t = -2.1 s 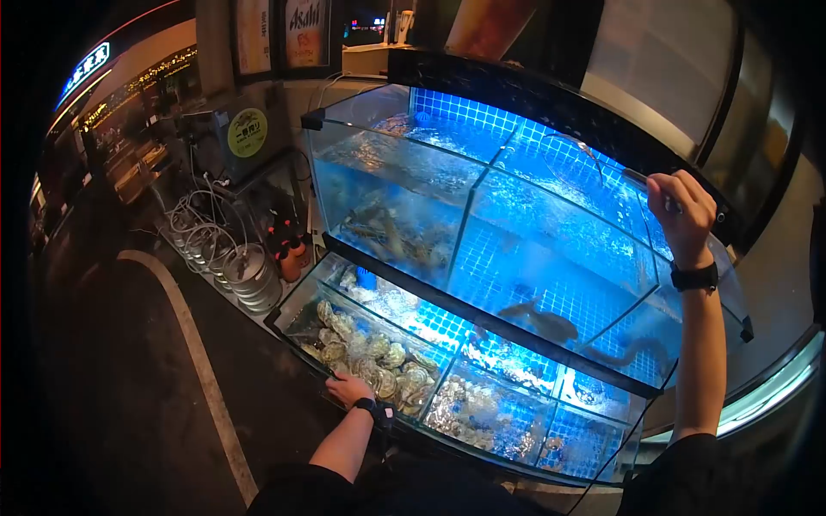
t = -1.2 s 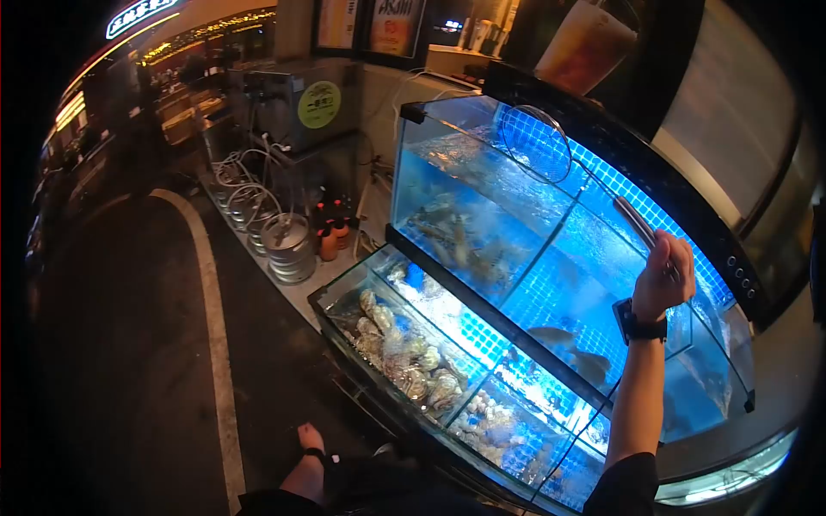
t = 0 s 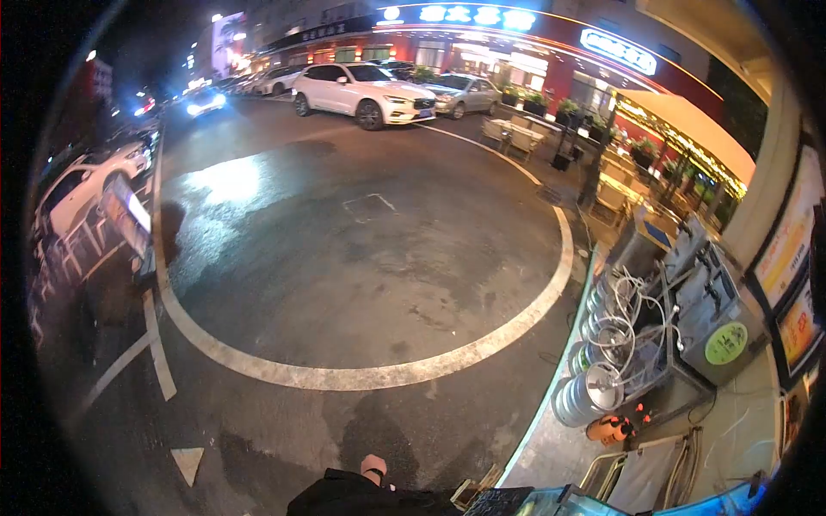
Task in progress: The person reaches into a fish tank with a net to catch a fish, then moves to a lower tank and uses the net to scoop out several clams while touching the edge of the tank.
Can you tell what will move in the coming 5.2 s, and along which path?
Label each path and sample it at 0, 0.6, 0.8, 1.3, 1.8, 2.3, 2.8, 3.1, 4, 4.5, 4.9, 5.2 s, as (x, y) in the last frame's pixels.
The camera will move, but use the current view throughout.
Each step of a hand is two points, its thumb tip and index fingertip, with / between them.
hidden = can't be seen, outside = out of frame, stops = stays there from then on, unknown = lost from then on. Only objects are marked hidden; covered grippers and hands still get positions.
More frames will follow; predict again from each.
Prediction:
left hand: (379, 464)/(374, 469) (552, 439)/(553, 437) (590, 466)/(592, 462) (592, 491)/(588, 489) stops

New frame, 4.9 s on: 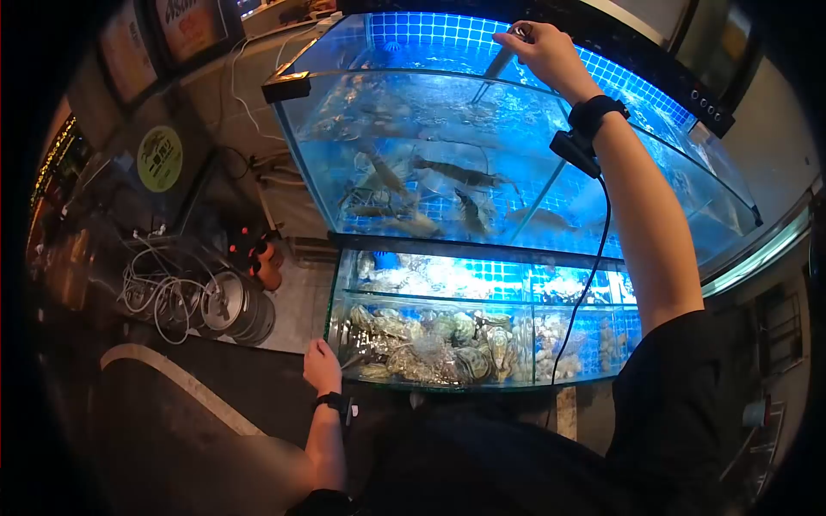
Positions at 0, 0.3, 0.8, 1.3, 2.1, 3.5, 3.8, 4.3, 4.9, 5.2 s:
long-handled metal mesh scoop net: (475, 101) (476, 97) (485, 101) (486, 112) (447, 104) (475, 113) (473, 96) (465, 90) (473, 105) (477, 106)
right hand: (496, 40)/(507, 43) (495, 47)/(500, 43) (492, 45)/(509, 42) (495, 31)/(516, 43) (484, 53)/(489, 48) (491, 61)/(502, 56) (494, 52)/(502, 47) (506, 52)/(506, 43) (501, 60)/(503, 53) (501, 57)/(505, 52)

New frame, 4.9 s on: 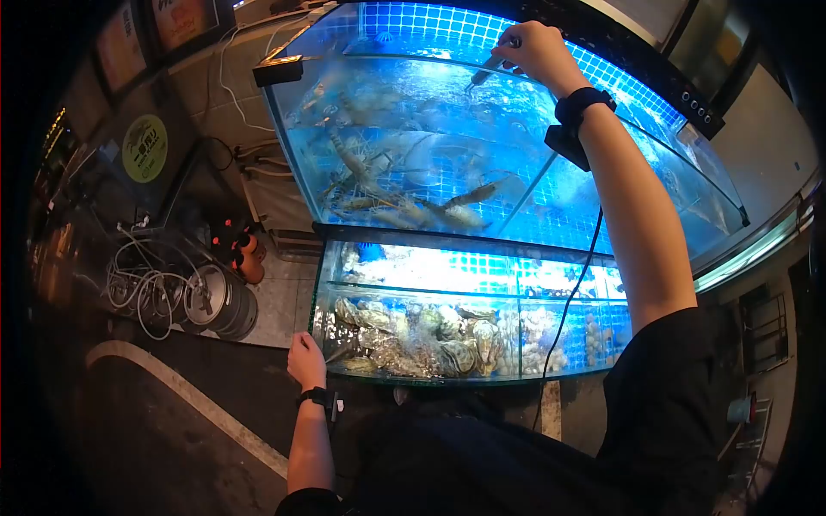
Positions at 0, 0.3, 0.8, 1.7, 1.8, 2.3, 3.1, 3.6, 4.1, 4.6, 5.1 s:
long-handled metal mesh scoop net: (466, 95) (470, 97) (474, 98) (481, 102) (483, 101) (483, 111) (485, 109) (484, 104) stops
right hand: (497, 52)/(498, 45) (497, 49)/(501, 45) (496, 49)/(504, 43) (509, 35)/(520, 32) (511, 29)/(523, 25) (504, 38)/(515, 35) (497, 42)/(507, 36) (496, 43)/(505, 38) (500, 42)/(509, 37) (495, 45)/(504, 40) (502, 37)/(511, 34)

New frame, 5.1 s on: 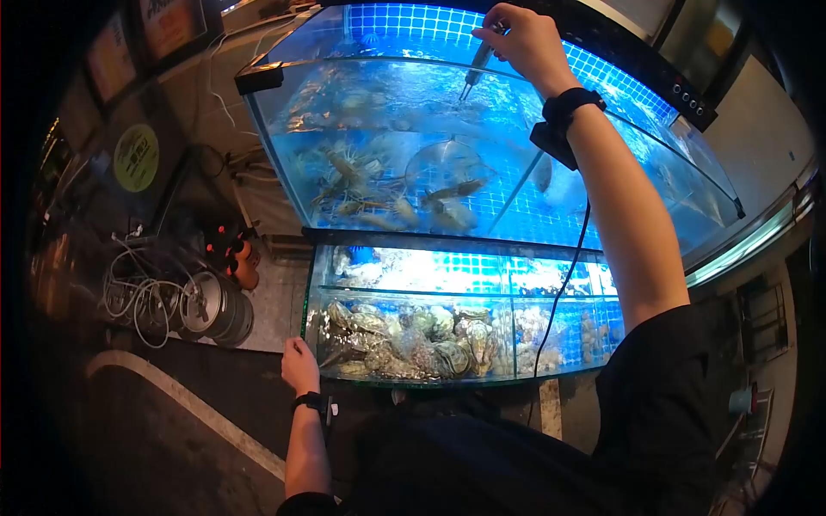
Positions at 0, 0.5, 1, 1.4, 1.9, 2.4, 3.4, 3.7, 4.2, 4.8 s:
long-handled metal mesh scoop net: (461, 102) (434, 105) (430, 107) (433, 66) (494, 33) (729, 78) (612, 337) (622, 336) (626, 340) (611, 340)
left hand: (298, 339)/(298, 343) (298, 339)/(298, 342) (298, 338)/(299, 344) (297, 340)/(298, 344) (298, 340)/(299, 347) (298, 341)/(300, 346) (286, 345)/(277, 339) (327, 377)/(316, 385) (401, 371)/(386, 381) (410, 369)/(394, 388)
right hand: (481, 34)/(491, 31) (464, 43)/(472, 34) (467, 39)/(476, 36) (488, 7)/outside (623, 9)/(640, 1) unknown

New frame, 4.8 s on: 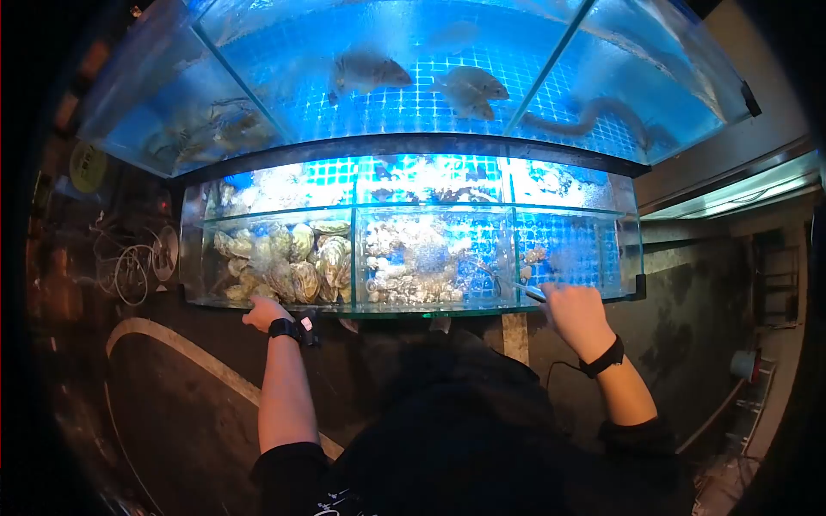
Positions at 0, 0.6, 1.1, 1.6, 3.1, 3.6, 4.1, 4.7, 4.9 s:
long-handled metal mesh scoop net: (497, 276) (491, 253) (487, 254) (486, 263) (471, 261) (498, 266) stops
right hand: (545, 305)/(550, 292) (537, 289)/(538, 269) (540, 287)/(535, 264) (542, 289)/(540, 271) (518, 278)/(521, 264) (555, 289)/(551, 282) (551, 296)/(547, 292) stops

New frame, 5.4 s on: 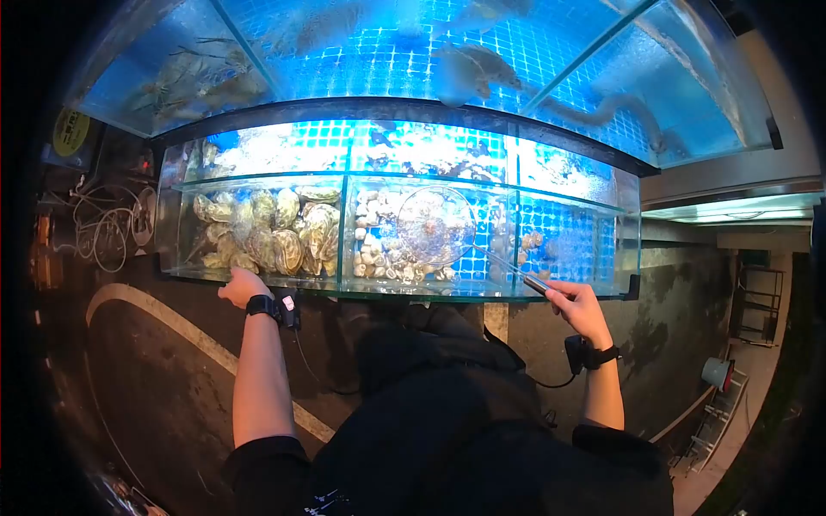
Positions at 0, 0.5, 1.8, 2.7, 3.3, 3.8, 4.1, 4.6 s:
long-handled metal mesh scoop net: (498, 261) (495, 261) (494, 240) (572, 236) (625, 280) (616, 277) (611, 271) (593, 279)
right hand: (550, 292)/(544, 285) (544, 290)/(541, 283) (555, 296)/(556, 278) (604, 305)/(618, 289) (643, 342)/(654, 331) (628, 316)/(635, 308) (624, 310)/(631, 301) (611, 303)/(612, 298)

